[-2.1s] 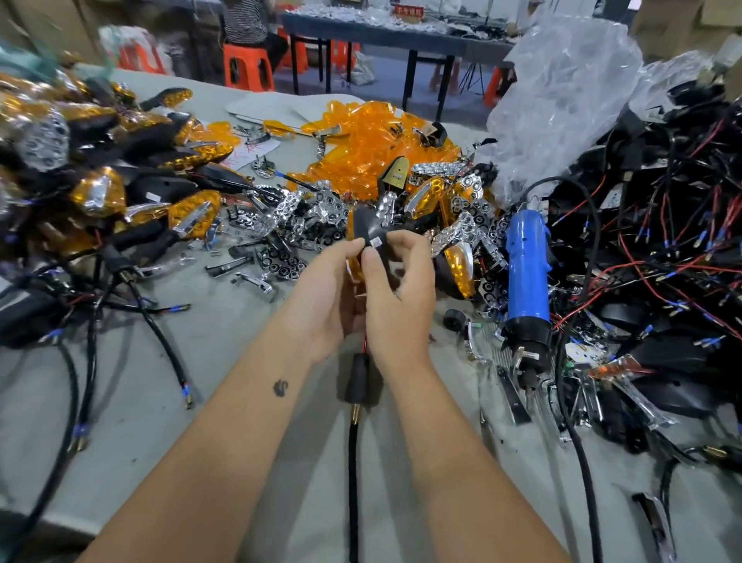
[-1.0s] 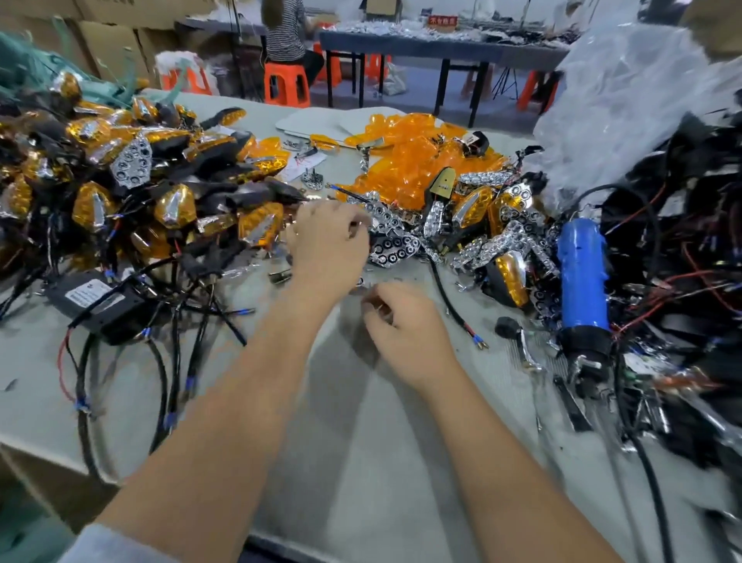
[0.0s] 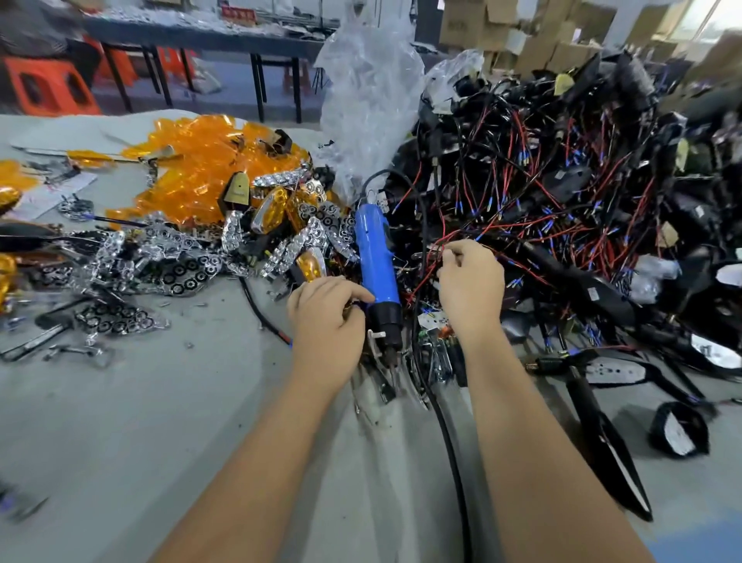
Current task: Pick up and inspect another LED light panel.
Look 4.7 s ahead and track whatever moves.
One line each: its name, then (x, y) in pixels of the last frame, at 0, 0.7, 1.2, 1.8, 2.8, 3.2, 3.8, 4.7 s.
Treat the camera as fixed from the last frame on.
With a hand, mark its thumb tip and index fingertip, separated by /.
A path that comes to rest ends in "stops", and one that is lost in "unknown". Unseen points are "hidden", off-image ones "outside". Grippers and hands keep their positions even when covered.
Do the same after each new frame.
black wired lamp housing with white LED board: hidden (467, 281) (475, 283) (485, 266) (179, 274) (158, 237) (243, 255) (261, 267)
narrow chrome trim strip: hidden hidden hidden (448, 254) (500, 455) stops
left hand: (348, 305)/(372, 299) (346, 309)/(371, 306) (344, 307)/(370, 307) (342, 311)/(368, 310) (198, 249)/(231, 251) (173, 252)/(200, 255) (259, 284)/(265, 276) (254, 299)/(260, 268)
right hand: (453, 248)/(445, 248) (437, 285)/(441, 274) (456, 278)/(453, 284) (447, 270)/(490, 245) (238, 318)/(238, 299) (216, 331)/(234, 357) (256, 265)/(257, 256) (261, 282)/(278, 237)

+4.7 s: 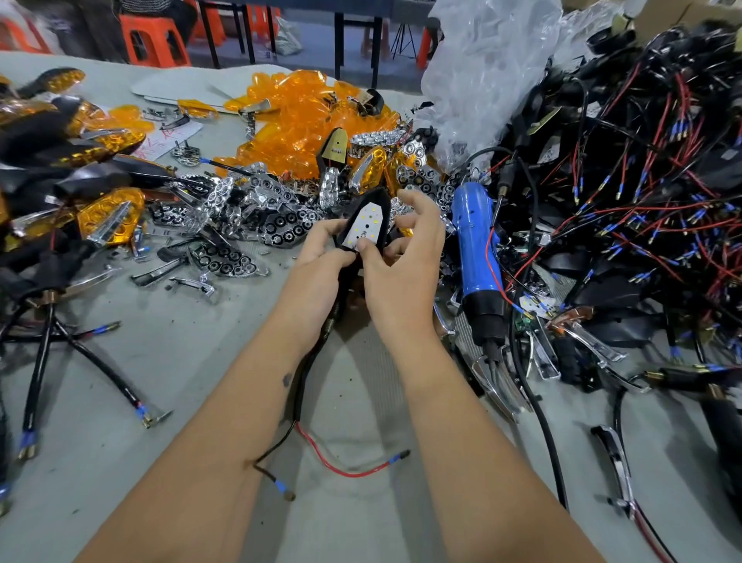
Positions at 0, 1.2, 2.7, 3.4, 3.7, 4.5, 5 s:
black wired lamp housing with white LED board: (366, 225) (278, 205) (223, 180) (328, 220) (330, 224) (344, 248) (344, 248)
amber plastic lens cover: hidden hidden (303, 167) (374, 216) (380, 224) hidden hidden
left hand: (355, 258)/(365, 227) (283, 202)/(288, 209) (227, 186)/(236, 185) (337, 223)/(344, 227) (336, 223)/(340, 224) (280, 218)/(275, 190) (299, 237)/(289, 220)
right hand: (362, 242)/(391, 195) (368, 239)/(364, 224) (305, 167)/(289, 147) (372, 235)/(380, 195) (370, 233)/(382, 195) (357, 244)/(361, 213) (369, 239)/(361, 229)

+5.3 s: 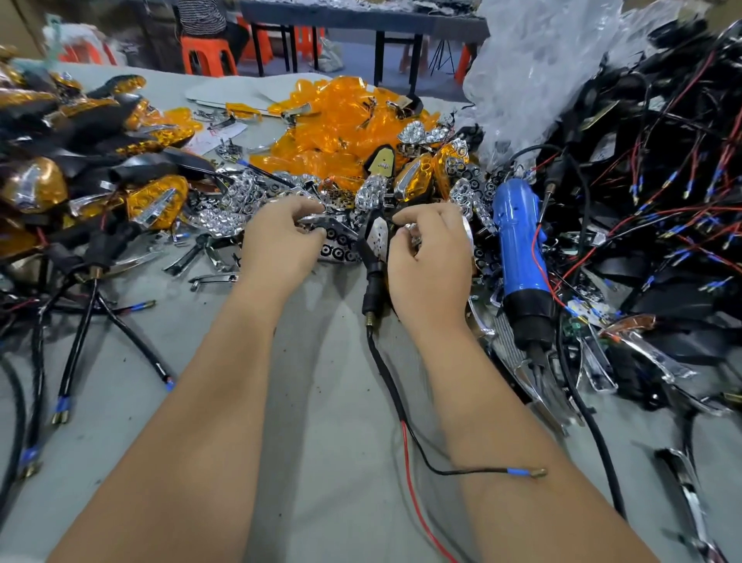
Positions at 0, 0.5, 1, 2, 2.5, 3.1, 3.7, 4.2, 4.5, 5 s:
black wired lamp housing with white LED board: (378, 237) (378, 237) (378, 237) (378, 237) (381, 234) (378, 201) (379, 216) (382, 216) (392, 208) (398, 201)
chrome multi-hole LED reflector panel: hidden hidden (285, 200) (408, 185) (440, 193) (412, 202) (399, 200) (396, 203) (401, 200) (402, 208)
left hand: (318, 227)/(326, 203) (345, 248)/(338, 214) (289, 188)/(289, 173) (395, 209)/(406, 209) (388, 239)/(364, 223) (375, 228)/(389, 221) (348, 191)/(391, 201) (371, 194)/(397, 212) (393, 212)/(404, 197) (393, 217)/(400, 180)
right hand: (405, 230)/(391, 222) (399, 231)/(384, 228) (398, 229)/(385, 219) (396, 198)/(407, 187) (448, 195)/(441, 212) (419, 194)/(423, 187) (414, 195)/(416, 184) (411, 195)/(420, 177) (412, 196)/(438, 177) (426, 183)/(417, 179)

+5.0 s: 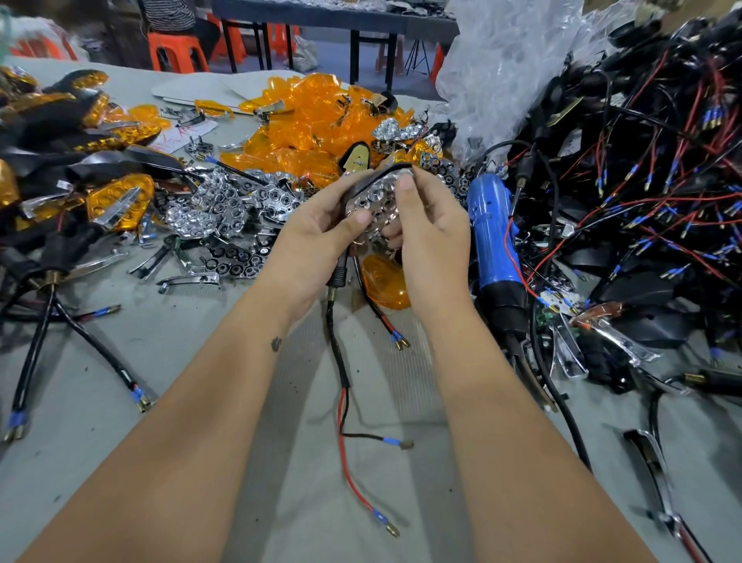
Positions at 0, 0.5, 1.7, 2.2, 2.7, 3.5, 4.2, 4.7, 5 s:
black wired lamp housing with white LED board: (373, 197) (379, 207) (374, 217) (428, 191) (425, 195) (444, 198) (452, 196) (451, 198) (432, 202)
chrome multi-hole LED reflector panel: (378, 204) (385, 204) (380, 212) (435, 189) (431, 192) (450, 196) (458, 195) (456, 196) (436, 199)
left hand: (368, 214)/(375, 176) (371, 210)/(386, 194) (338, 179)/(379, 203) (321, 225)/(346, 229) (306, 226)/(312, 234) (309, 211)/(316, 212) (289, 234)/(306, 239) (287, 221)/(306, 221) (316, 227)/(325, 220)
right hand: (400, 179)/(392, 175) (406, 172)/(388, 184) (390, 183)/(383, 206) (461, 168)/(447, 182) (469, 177)/(448, 188) (493, 186)/(464, 195) (501, 190)/(484, 193) (499, 193)/(467, 192) (480, 184)/(453, 187)

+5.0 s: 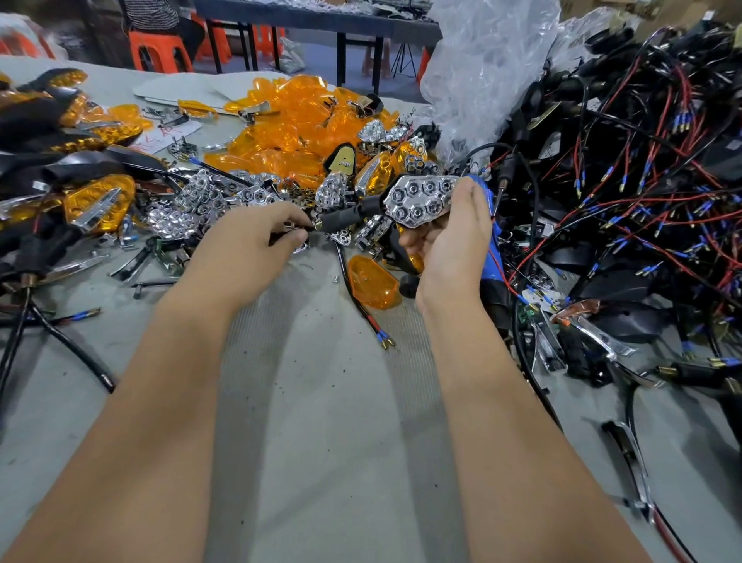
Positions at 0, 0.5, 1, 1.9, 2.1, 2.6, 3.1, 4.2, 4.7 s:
black wired lamp housing with white LED board: (415, 202) (414, 202) (402, 192) (402, 193) (404, 192) (392, 197) (392, 197) (371, 215) (356, 201)
chrome multi-hole LED reflector panel: (420, 200) (419, 201) (408, 193) (407, 193) (409, 192) (397, 197) (398, 197) (375, 209) (375, 203)
left hand: (301, 228)/(310, 220) (303, 221)/(308, 224) (298, 215)/(305, 230) (301, 211)/(297, 203) (292, 206)/(290, 201) (274, 188)/(278, 223) (269, 187)/(276, 221) (370, 226)/(375, 207) (364, 242)/(363, 189)
right hand: (462, 185)/(436, 187) (461, 187)/(435, 193) (446, 186)/(427, 185) (444, 186)/(426, 187) (446, 186)/(426, 188) (432, 182)/(417, 187) (426, 186)/(417, 181) (386, 185)/(387, 173) (368, 195)/(378, 181)

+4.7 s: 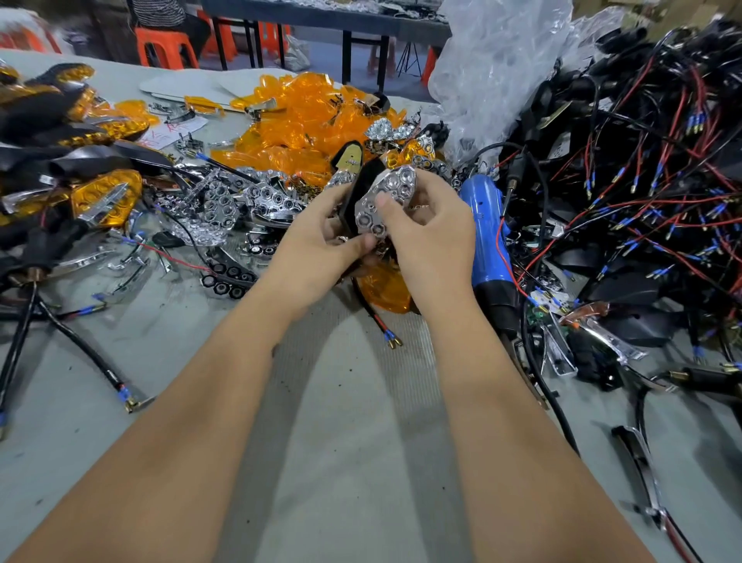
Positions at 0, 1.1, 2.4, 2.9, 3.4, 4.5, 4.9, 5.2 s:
black wired lamp housing with white LED board: (365, 200) (368, 194) (385, 198) (379, 194) (370, 191) (382, 209) stops
chrome multi-hole LED reflector panel: (385, 202) (432, 216) (413, 240) (406, 240) (420, 229) (402, 201) (395, 205) (388, 207)
left hand: (373, 241)/(373, 187) (357, 227)/(359, 167) (366, 222)/(365, 184) (355, 210)/(354, 185) (349, 208)/(349, 194) (336, 228)/(350, 213) (336, 225)/(352, 213) (340, 214)/(354, 203)
right hand: (378, 194)/(388, 180) (462, 206)/(430, 188) (400, 190)/(395, 192) (397, 185)/(392, 193) (416, 178)/(421, 183) (414, 183)/(426, 159) (405, 186)/(420, 161) (398, 189)/(418, 161)

